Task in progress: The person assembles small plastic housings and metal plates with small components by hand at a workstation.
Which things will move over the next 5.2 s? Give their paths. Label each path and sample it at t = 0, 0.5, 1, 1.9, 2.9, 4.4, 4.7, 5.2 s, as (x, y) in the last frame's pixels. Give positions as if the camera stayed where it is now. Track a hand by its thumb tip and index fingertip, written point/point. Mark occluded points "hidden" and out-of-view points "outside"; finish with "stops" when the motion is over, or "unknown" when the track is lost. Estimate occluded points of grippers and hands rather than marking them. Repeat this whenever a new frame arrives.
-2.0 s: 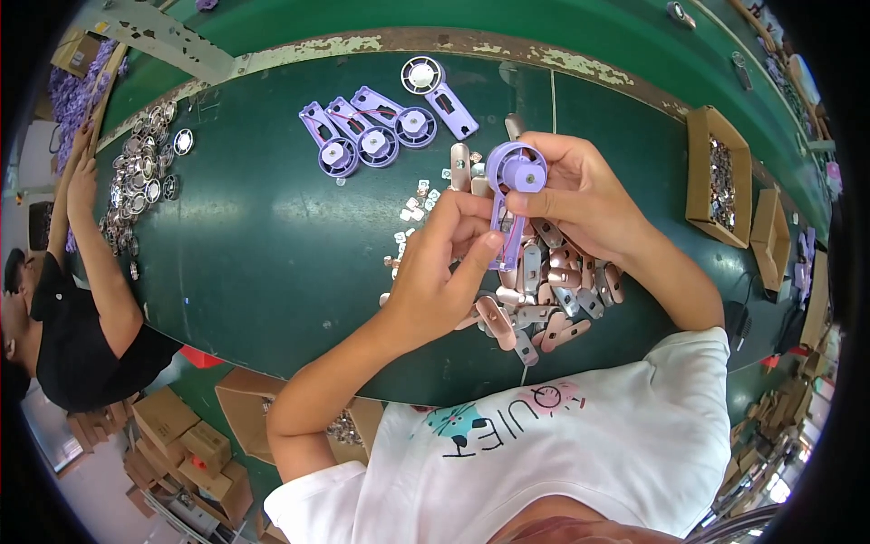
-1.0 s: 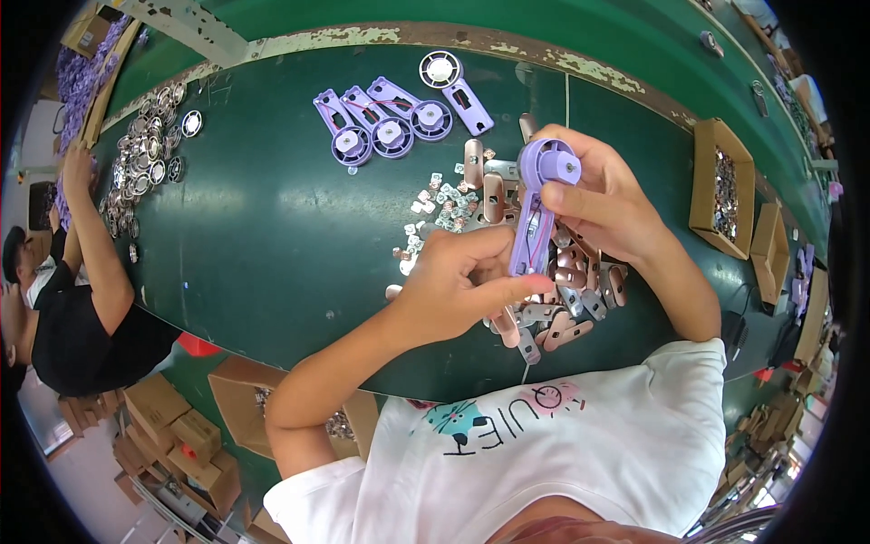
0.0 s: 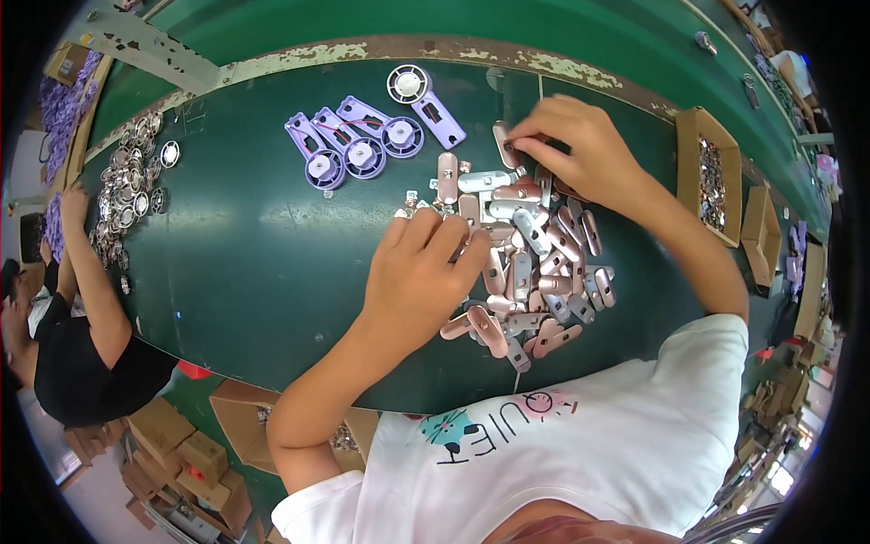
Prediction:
purple fan housing with silver ring: (426, 105) (426, 105) (426, 105) (426, 105) (426, 105) (504, 212) stops
rose-gold oval metal plate: hidden hidden (467, 204) (468, 225) (501, 260) hidden hidden hidden
left hand: (465, 259)/(478, 240) (453, 240)/(466, 222) (443, 219)/(443, 208) (457, 217)/(464, 204) (480, 269)/(497, 261) (475, 238)/(485, 223) (485, 245)/(493, 223) (483, 242)/(493, 223)
right hand: (527, 146)/(525, 138) (535, 193)/(531, 182) (535, 179)/(537, 164) (486, 218)/(480, 206) (541, 185)/(515, 127) (490, 211)/(482, 157) (488, 216)/(474, 158) (484, 207)/(465, 152)

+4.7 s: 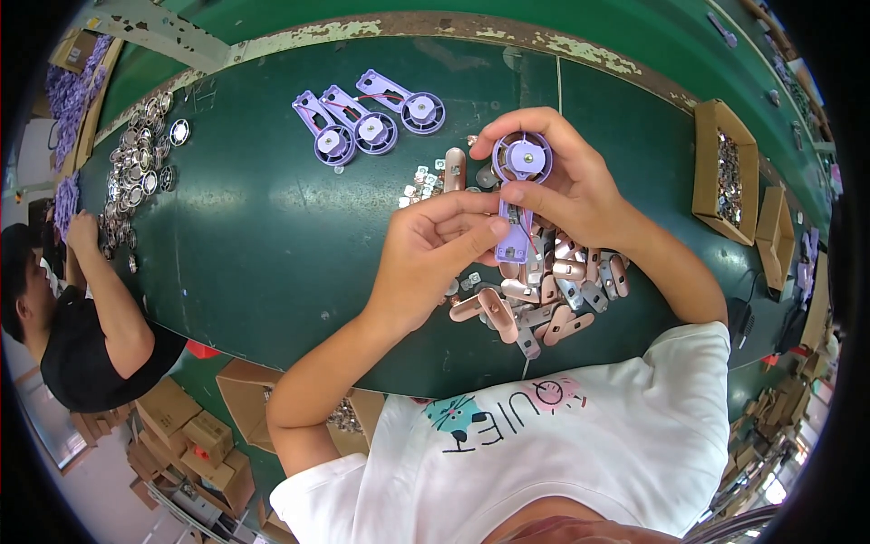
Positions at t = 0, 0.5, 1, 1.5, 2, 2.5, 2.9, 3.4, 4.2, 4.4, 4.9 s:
purple fan housing with silver ring: (518, 194) (514, 192) (505, 183) (515, 189) (530, 164) (541, 204) (530, 229) (493, 229) (482, 229) (454, 217) outside
rose-gold oval metal plate: hidden hidden hidden hidden hidden hidden (518, 192) (506, 226) (499, 215) (457, 179) hidden
left hand: (498, 225)/(507, 204) (496, 222)/(507, 203) (492, 214)/(497, 195) (492, 219)/(489, 208) (513, 256)/(498, 215) (523, 292)/(480, 282) (495, 231)/(525, 196) (493, 238)/(490, 222) (498, 231)/(491, 226) (440, 180)/(467, 190) (505, 248)/(523, 218)
right hand: (502, 195)/(489, 134) (499, 186)/(479, 128) (493, 178)/(486, 121) (519, 204)/(499, 172) (538, 169)/(520, 137) (552, 206)/(530, 169) (526, 252)/(531, 255) (520, 213)/(491, 174) (505, 215)/(481, 178) (479, 294)/(445, 259) outside

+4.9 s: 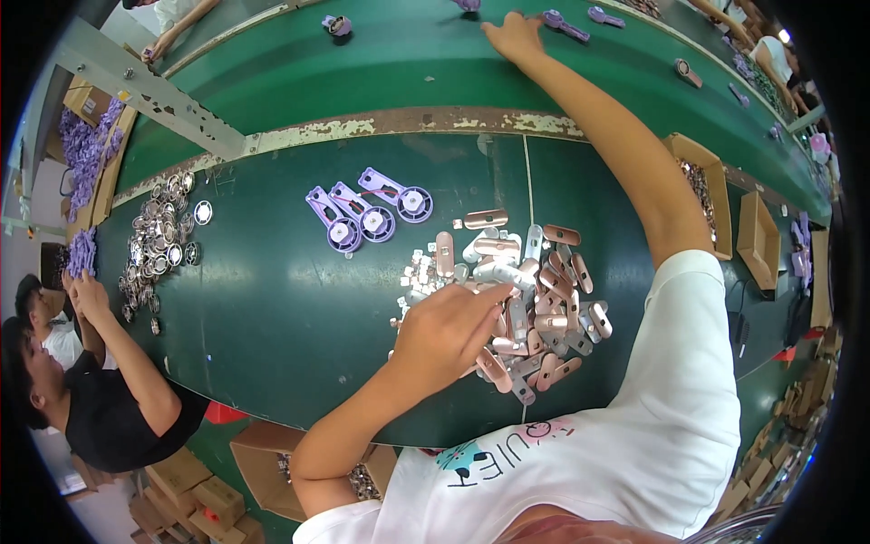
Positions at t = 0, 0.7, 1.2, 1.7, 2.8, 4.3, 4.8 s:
purple plastic fan housing: (564, 26) (514, 160) (527, 175) (527, 175) (527, 175) (486, 253) (473, 263)
rose-gold oval metal plate: hidden hidden hidden (453, 268) (474, 289) hidden hidden
left hand: (492, 312)/(504, 285) (487, 319)/(494, 282) (476, 315)/(482, 299) (441, 265)/(443, 258) (471, 289)/(468, 284) (475, 287)/(470, 276) (457, 291)/(457, 277)
right hand: (489, 21)/(516, 15) (514, 163)/(501, 149) (531, 217)/(521, 194) (480, 230)/(474, 221) (490, 284)/(480, 267) (486, 261)/(465, 215) (473, 275)/(468, 247)

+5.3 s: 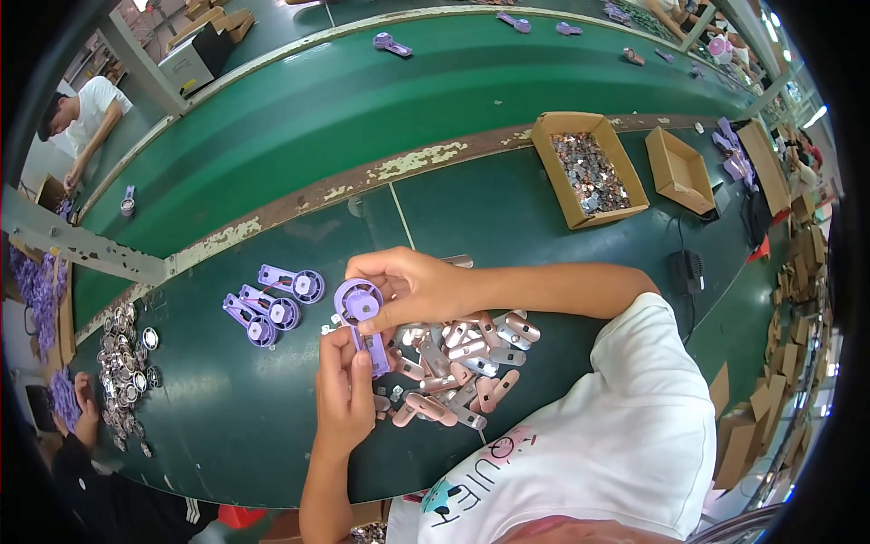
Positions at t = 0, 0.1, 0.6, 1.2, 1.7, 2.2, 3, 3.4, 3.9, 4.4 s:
purple plastic fan housing: (364, 324) (363, 322) (369, 317) (377, 371) (360, 352) (359, 348) (346, 321) hidden hidden hidden
rose-gold oval metal plate: hidden hidden hidden hidden hidden hidden hidden hidden (289, 320) (347, 322)
left hand: (363, 352)/(365, 335) (363, 353)/(371, 339) (410, 377)/(377, 385) (362, 357)/(358, 304) (366, 347)/(319, 313) (379, 348)/(370, 337) (275, 332)/(345, 290) (394, 370)/(385, 352) (287, 323)/(292, 326) (342, 330)/(346, 322)
right hand: (363, 334)/(353, 309) (361, 332)/(348, 306) (368, 314)/(361, 292) (412, 379)/(409, 388) (374, 333)/(352, 324) (373, 324)/(359, 311) (370, 331)/(337, 313) (373, 43)/(378, 49) (412, 384)/(400, 382) (388, 334)/(374, 324)

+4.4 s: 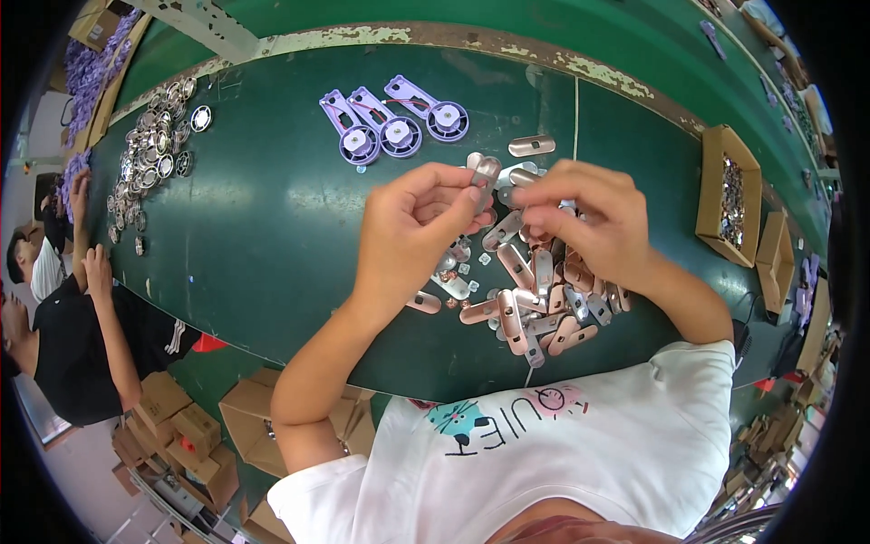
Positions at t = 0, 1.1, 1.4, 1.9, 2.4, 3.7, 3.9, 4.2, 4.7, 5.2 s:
purple fan housing with red wire: (385, 121) (385, 121) (385, 121) (385, 121) (389, 107) (524, 199) (523, 203) (530, 216) (538, 210) (577, 172)
rose-gold oval metal plate: (483, 184) (498, 198) (518, 219) (493, 209) (472, 222) (482, 225) (486, 227) (494, 228) (492, 238) (515, 219)
left hand: (474, 189)/(478, 183) (490, 202)/(494, 198) (502, 223)/(510, 214) (482, 211)/(484, 205) (466, 221)/(467, 223) (471, 213)/(468, 219) (476, 219)/(473, 221) (479, 220)/(481, 215) (476, 228)/(478, 218) (499, 224)/(509, 202)
right hand: (530, 221)/(523, 202) (509, 217)/(518, 204) (524, 212)/(539, 188) (511, 224)/(498, 198) (449, 155)/(416, 145) (508, 239)/(509, 224) (513, 238)/(513, 226) (511, 232)/(509, 221) (513, 233)/(507, 215) (568, 142)/(554, 116)

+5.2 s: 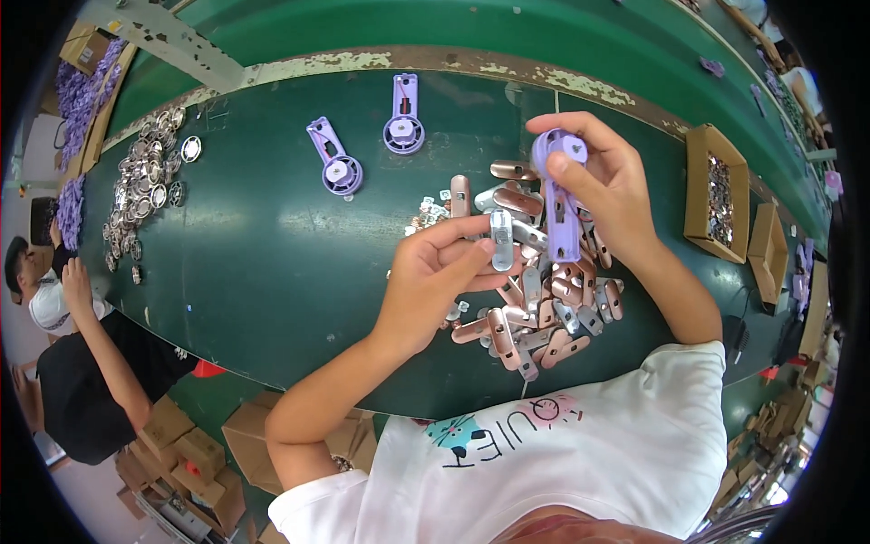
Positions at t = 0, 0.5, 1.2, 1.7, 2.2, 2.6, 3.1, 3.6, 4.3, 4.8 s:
purple fan housing with red wire: (560, 190) (537, 225) (529, 228) (555, 250) (567, 227) (526, 244) (525, 248) (520, 229) (459, 224) (461, 226)
left hand: (485, 245)/(495, 222) (490, 246)/(495, 228) (499, 252)/(504, 231) (485, 239)/(497, 220) (487, 244)/(498, 223) (498, 253)/(511, 239) (508, 266)/(516, 246) (502, 258)/(503, 231) (469, 248)/(467, 234) (469, 250)/(469, 235)
right hand: (549, 162)/(534, 135) (520, 208)/(519, 168) (511, 211)/(514, 171) (521, 255)/(521, 241) (537, 203)/(542, 184) (509, 214)/(513, 196) (506, 222)/(507, 192) (520, 241)/(511, 208) (488, 236)/(489, 221) (483, 238)/(487, 224)

